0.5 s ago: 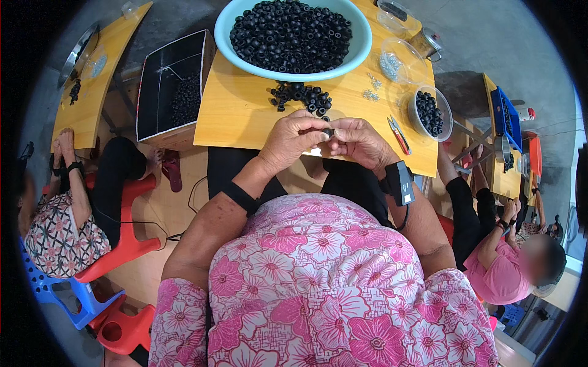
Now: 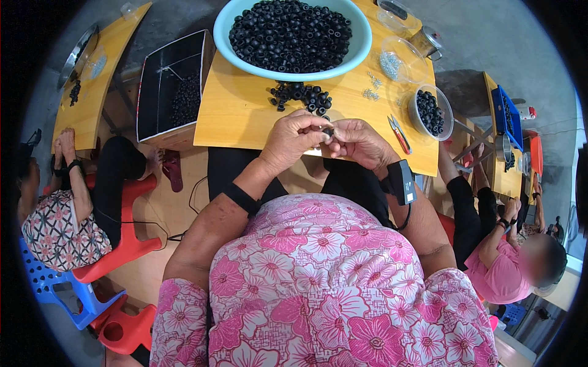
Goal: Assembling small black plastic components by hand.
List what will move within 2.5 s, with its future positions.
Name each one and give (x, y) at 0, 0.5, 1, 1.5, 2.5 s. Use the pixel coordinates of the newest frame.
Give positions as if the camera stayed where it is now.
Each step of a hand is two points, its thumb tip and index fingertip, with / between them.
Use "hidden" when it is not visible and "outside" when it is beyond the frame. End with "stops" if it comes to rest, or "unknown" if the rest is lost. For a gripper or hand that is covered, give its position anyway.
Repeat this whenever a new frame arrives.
left hand: (323, 137)/(328, 129) (321, 138)/(326, 130) (326, 144)/(331, 122) (328, 148)/(330, 124) (333, 144)/(332, 130)
right hand: (337, 128)/(327, 137) (337, 131)/(327, 140) (332, 139)/(326, 135) stops

